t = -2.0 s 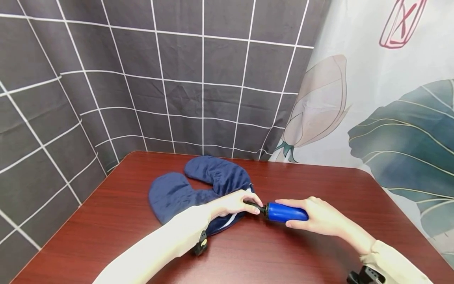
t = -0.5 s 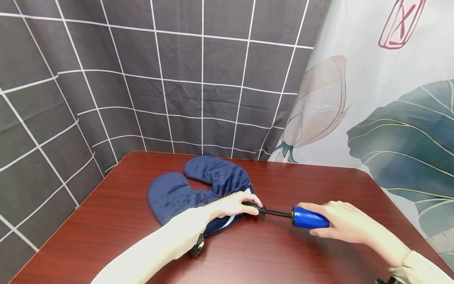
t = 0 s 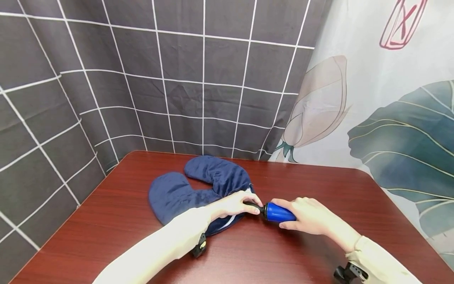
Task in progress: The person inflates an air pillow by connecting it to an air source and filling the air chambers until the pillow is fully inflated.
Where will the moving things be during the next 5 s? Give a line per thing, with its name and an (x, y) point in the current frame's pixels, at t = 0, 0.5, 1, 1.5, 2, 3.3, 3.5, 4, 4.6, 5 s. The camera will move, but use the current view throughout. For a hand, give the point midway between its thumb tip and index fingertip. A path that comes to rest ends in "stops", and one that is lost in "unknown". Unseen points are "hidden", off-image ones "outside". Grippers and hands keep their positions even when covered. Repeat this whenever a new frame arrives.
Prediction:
blue hand air pump: (281, 213) (295, 216) (321, 220) (295, 213) (283, 211) (289, 212) (281, 211) (290, 212) (320, 218) (303, 213)
right hand: (280, 216) (294, 220) (321, 224) (293, 216) (281, 214) (286, 215) (279, 214) (287, 215) (321, 220) (302, 215)

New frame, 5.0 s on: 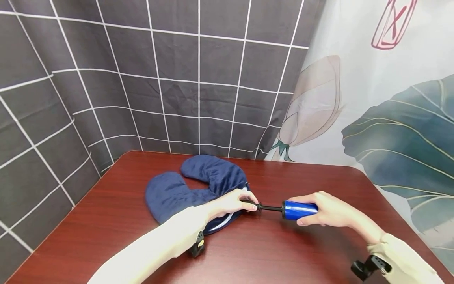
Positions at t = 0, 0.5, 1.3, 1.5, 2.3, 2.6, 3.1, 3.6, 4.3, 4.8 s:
blue hand air pump: (299, 211) (277, 208) (310, 213) (314, 214) (278, 207) (280, 208) (308, 212) (309, 211) (276, 206) (295, 208)
right hand: (297, 213) (274, 210) (311, 215) (317, 216) (275, 210) (278, 211) (309, 214) (309, 212) (274, 208) (294, 210)

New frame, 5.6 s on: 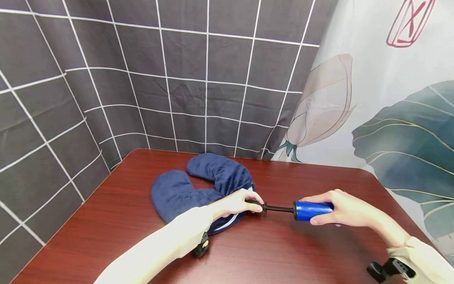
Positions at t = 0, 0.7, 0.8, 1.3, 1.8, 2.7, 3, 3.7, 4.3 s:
blue hand air pump: (310, 211) (287, 208) (291, 209) (323, 213) (304, 210) (301, 209) (322, 212) (293, 210) (290, 210)
right hand: (310, 212) (284, 211) (289, 211) (324, 215) (303, 212) (301, 212) (323, 214) (290, 212) (288, 212)

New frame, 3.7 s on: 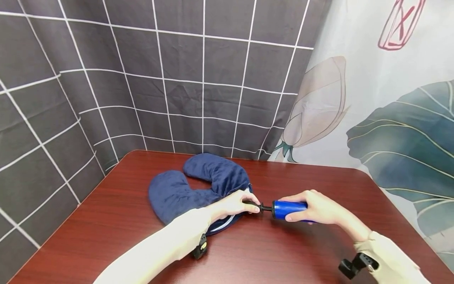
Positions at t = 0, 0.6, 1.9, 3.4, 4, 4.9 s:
blue hand air pump: (289, 210) (287, 210) (280, 210) (292, 210) (281, 209) (316, 215)
right hand: (286, 212) (284, 212) (277, 211) (289, 212) (279, 211) (317, 216)

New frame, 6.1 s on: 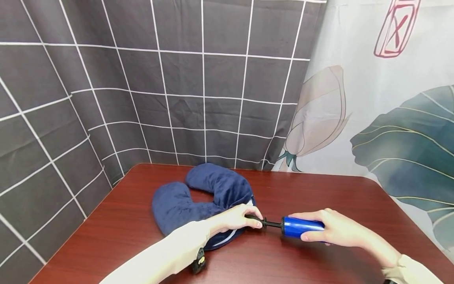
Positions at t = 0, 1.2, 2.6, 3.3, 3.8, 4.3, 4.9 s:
blue hand air pump: (300, 227) (288, 224) (312, 230) (285, 226) (315, 231) (317, 230) (285, 225)
right hand: (301, 229) (286, 225) (312, 229) (283, 227) (317, 231) (317, 230) (282, 226)

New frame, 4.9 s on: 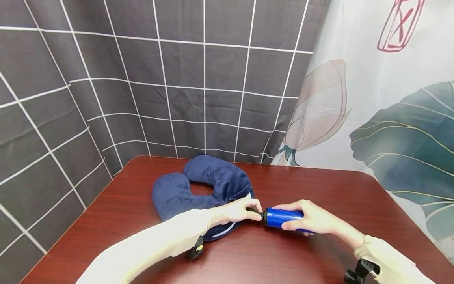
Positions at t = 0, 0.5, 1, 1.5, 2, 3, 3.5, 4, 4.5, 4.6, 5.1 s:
blue hand air pump: (284, 219) (301, 221) (323, 224) (300, 220) (283, 219) (322, 228) (293, 220) (284, 219) (319, 224) (321, 226) (303, 222)
right hand: (282, 220) (303, 222) (326, 224) (299, 219) (277, 221) (316, 229) (286, 221) (277, 220) (312, 225) (316, 228) (295, 223)

